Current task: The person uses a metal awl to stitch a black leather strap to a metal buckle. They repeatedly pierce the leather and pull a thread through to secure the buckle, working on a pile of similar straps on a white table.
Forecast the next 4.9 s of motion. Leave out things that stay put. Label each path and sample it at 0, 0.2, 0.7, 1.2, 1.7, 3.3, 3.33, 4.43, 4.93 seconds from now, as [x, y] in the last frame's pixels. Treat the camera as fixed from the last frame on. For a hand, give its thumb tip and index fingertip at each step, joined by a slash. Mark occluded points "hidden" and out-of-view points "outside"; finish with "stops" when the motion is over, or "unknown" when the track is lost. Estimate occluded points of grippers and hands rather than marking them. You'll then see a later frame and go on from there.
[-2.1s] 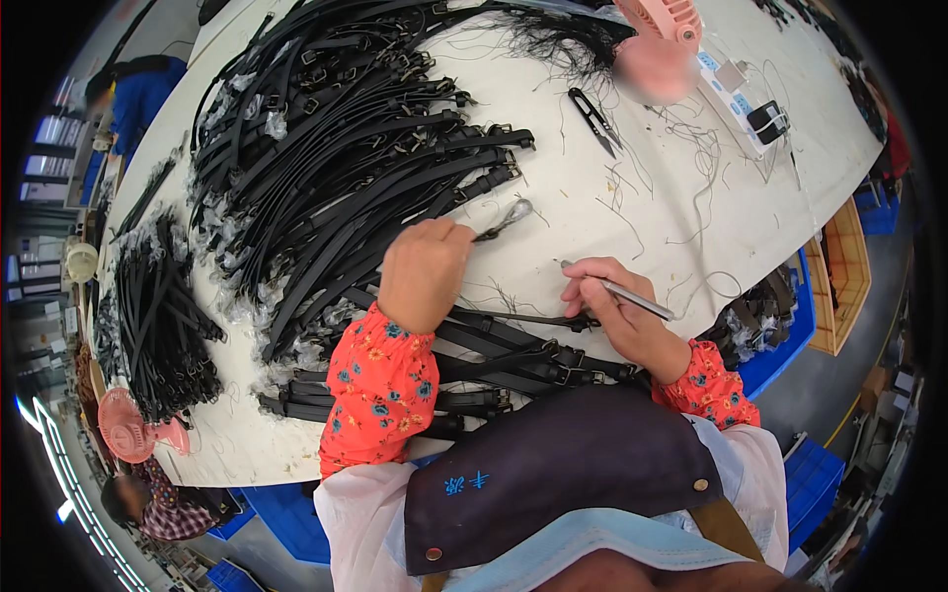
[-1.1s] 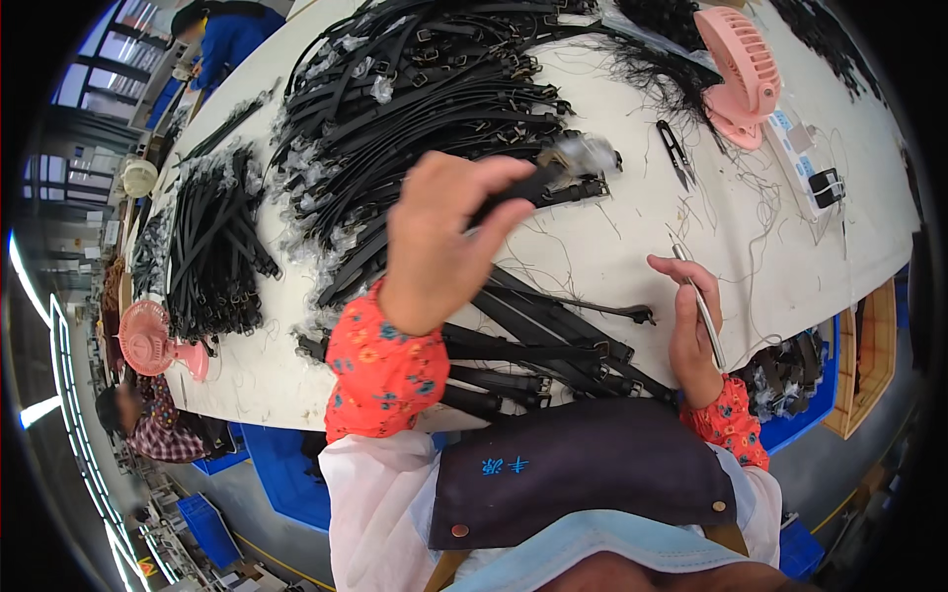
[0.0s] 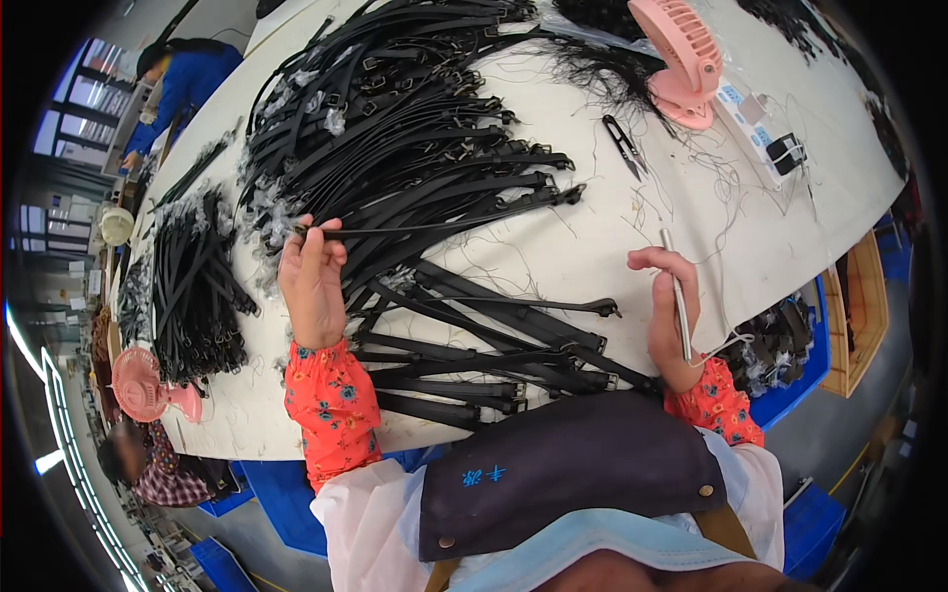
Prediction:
corded metal awl pen: [677, 299] [667, 280] [584, 239] [589, 242] [596, 236] [615, 211] [615, 211] [605, 218] [621, 207]
black leather buckle strap: [437, 226] [415, 241] [406, 239] [440, 261] stops
left hand: [309, 228]/[308, 216] [301, 247]/[281, 239] [506, 256]/[519, 226] [526, 262]/[525, 237] [542, 266]/[547, 237] [539, 247]/[538, 228] [544, 251]/[541, 230] [538, 252]/[536, 248] [536, 264]/[535, 251]
right hand: [661, 276]/[649, 254] [644, 255]/[627, 239] [560, 246]/[550, 223] [568, 253]/[562, 234] [573, 240]/[567, 216] [586, 215]/[573, 234] [587, 214]/[573, 232] [578, 221]/[566, 241] [595, 203]/[576, 217]

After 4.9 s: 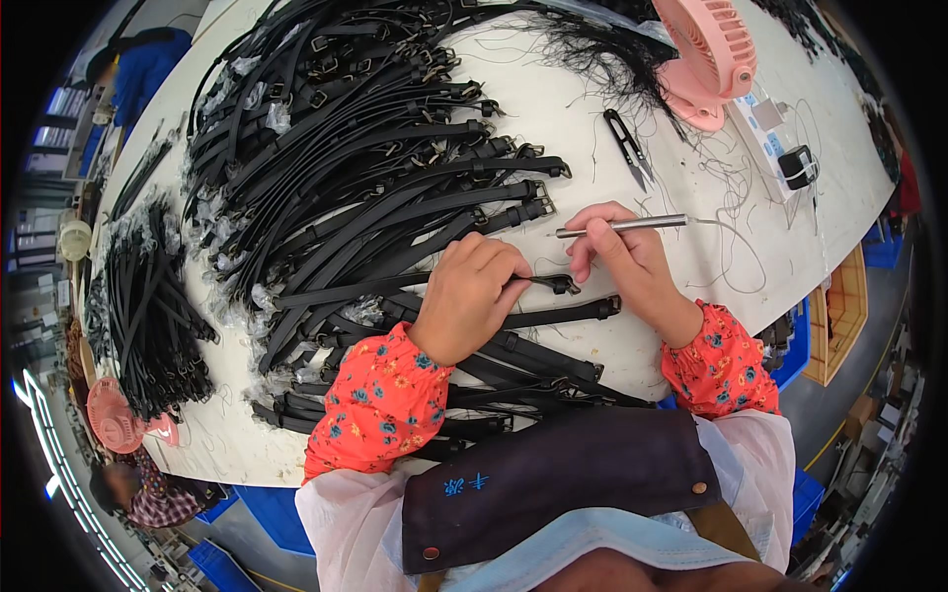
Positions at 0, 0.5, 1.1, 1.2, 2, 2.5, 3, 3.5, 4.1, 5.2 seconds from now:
corded metal awl pen: [624, 225] [630, 226] [604, 243] [604, 243] [602, 244] [608, 252] [576, 285] [574, 318] [611, 252] [577, 266]
black leather buckle strap: [415, 278] [412, 291] [412, 291] [412, 292] [412, 292] [410, 293] [419, 297] [420, 328] [441, 326] hidden
black leather buckle strap: hidden hidden hidden hidden [419, 250] [419, 250] [419, 250] [419, 250] [414, 260] [416, 299]
left hand: [520, 283]/[519, 271] [525, 287]/[525, 267] [516, 273]/[514, 268] [516, 273]/[514, 268] [510, 267]/[509, 261] [496, 246]/[493, 246] [317, 192]/[317, 194] [318, 206]/[310, 190] [439, 262]/[438, 237] [510, 290]/[507, 259]
right hand: [594, 222]/[569, 232] [601, 221]/[573, 227] [573, 248]/[555, 264] [571, 247]/[554, 264] [570, 248]/[551, 258] [569, 255]/[558, 242] [556, 292]/[543, 281] [553, 325]/[542, 326] [579, 244]/[565, 227] [560, 277]/[547, 260]

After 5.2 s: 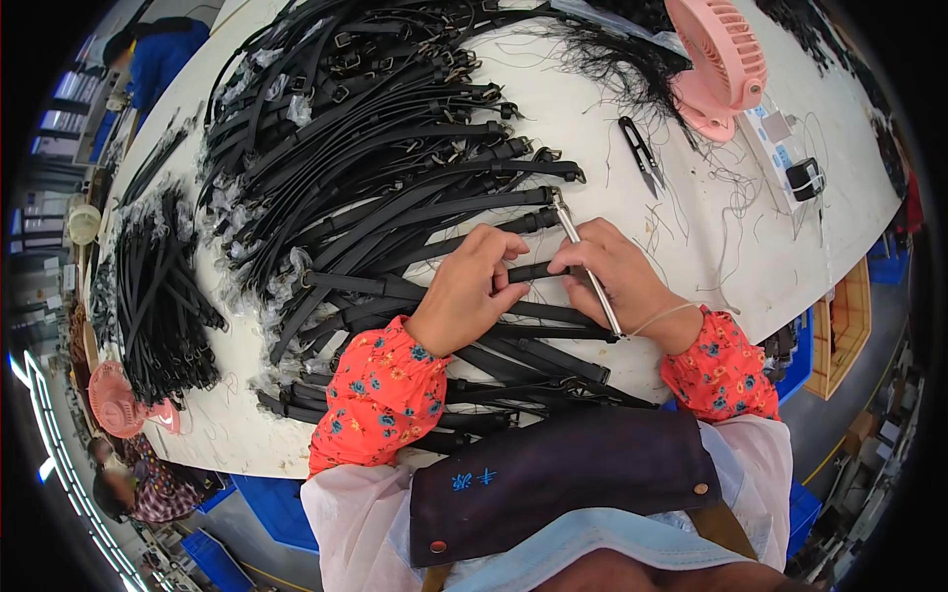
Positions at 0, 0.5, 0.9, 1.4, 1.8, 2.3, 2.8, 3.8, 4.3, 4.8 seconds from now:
corded metal awl pen: [588, 268] [625, 247] [610, 253] [610, 253] [615, 249] [609, 253] [604, 255] [615, 265] [629, 245] [610, 253]
right hand: [571, 278]/[559, 261] [591, 254]/[568, 258] [577, 257]/[557, 265] [574, 259]/[555, 266] [581, 254]/[562, 263] [577, 259]/[557, 263] [575, 260]/[553, 264] [583, 264]/[561, 248] [592, 248]/[568, 247] [576, 258]/[558, 270]

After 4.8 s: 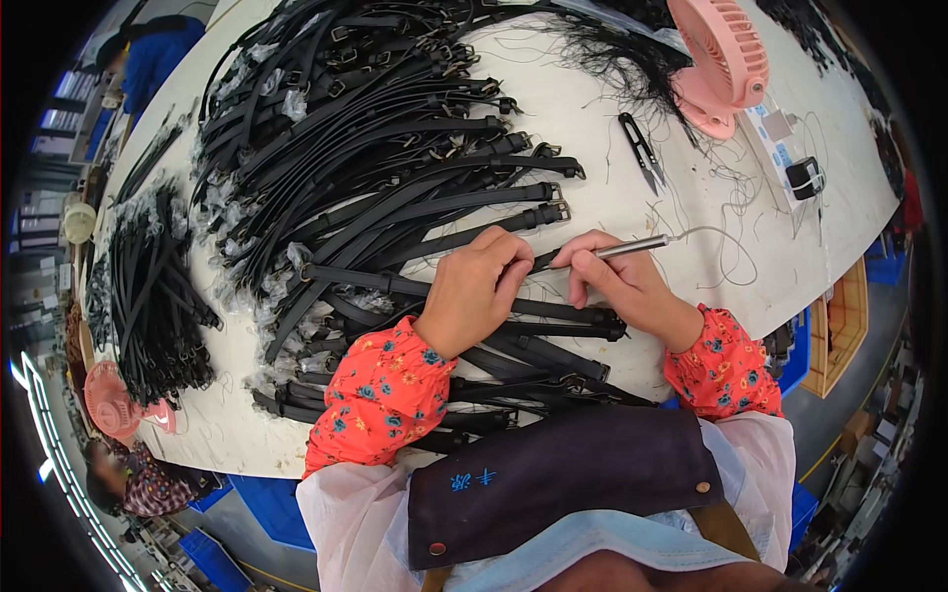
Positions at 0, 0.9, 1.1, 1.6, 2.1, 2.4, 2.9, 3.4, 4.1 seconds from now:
corded metal awl pen: [610, 250] [606, 251] [606, 252] [638, 236] [588, 267] [589, 273] [591, 260] [636, 236] [612, 243]
black leather buckle strap: [424, 292] [423, 291] [423, 291] [416, 315] [421, 292] stops
black leather buckle strap: [424, 247] [424, 247] [424, 247] [424, 247] [425, 281] [425, 278] [431, 266] stops
left hand: [522, 264]/[523, 260] [519, 270]/[519, 266] [519, 270]/[520, 266] [531, 349]/[537, 338] [523, 285]/[534, 251] [537, 284]/[536, 257] [476, 266]/[488, 245] [538, 270]/[544, 254] [530, 259]/[528, 255]
right hand: [577, 255]/[558, 267] [576, 256]/[555, 263] [575, 256]/[555, 263] [607, 231]/[578, 224] [561, 280]/[555, 250] [559, 286]/[557, 258] [566, 272]/[562, 247] [603, 229]/[582, 218] [581, 246]/[563, 260]

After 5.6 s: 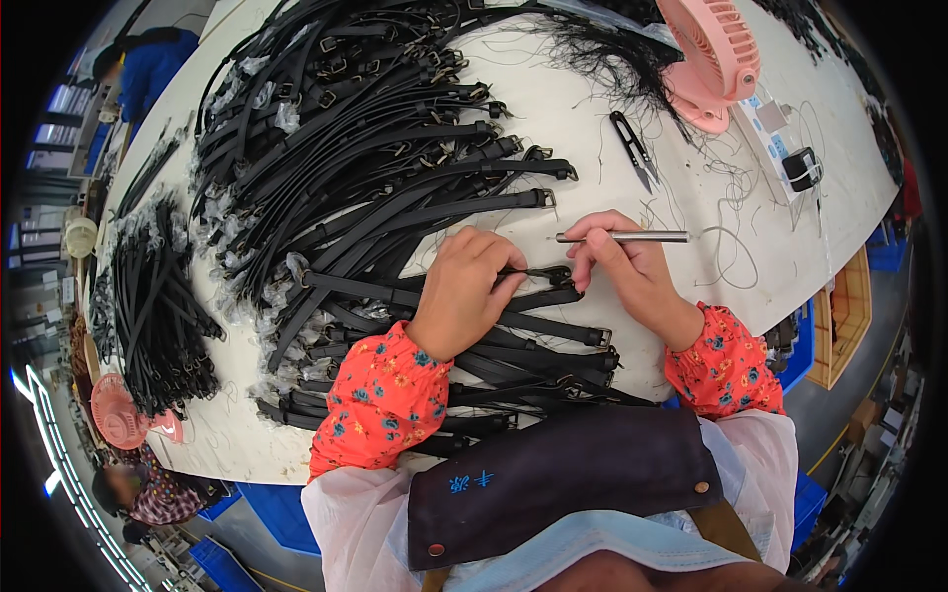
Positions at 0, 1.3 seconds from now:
corded metal awl pen: [625, 237] [607, 248]
right hand: [592, 235]/[567, 238] [570, 254]/[554, 267]

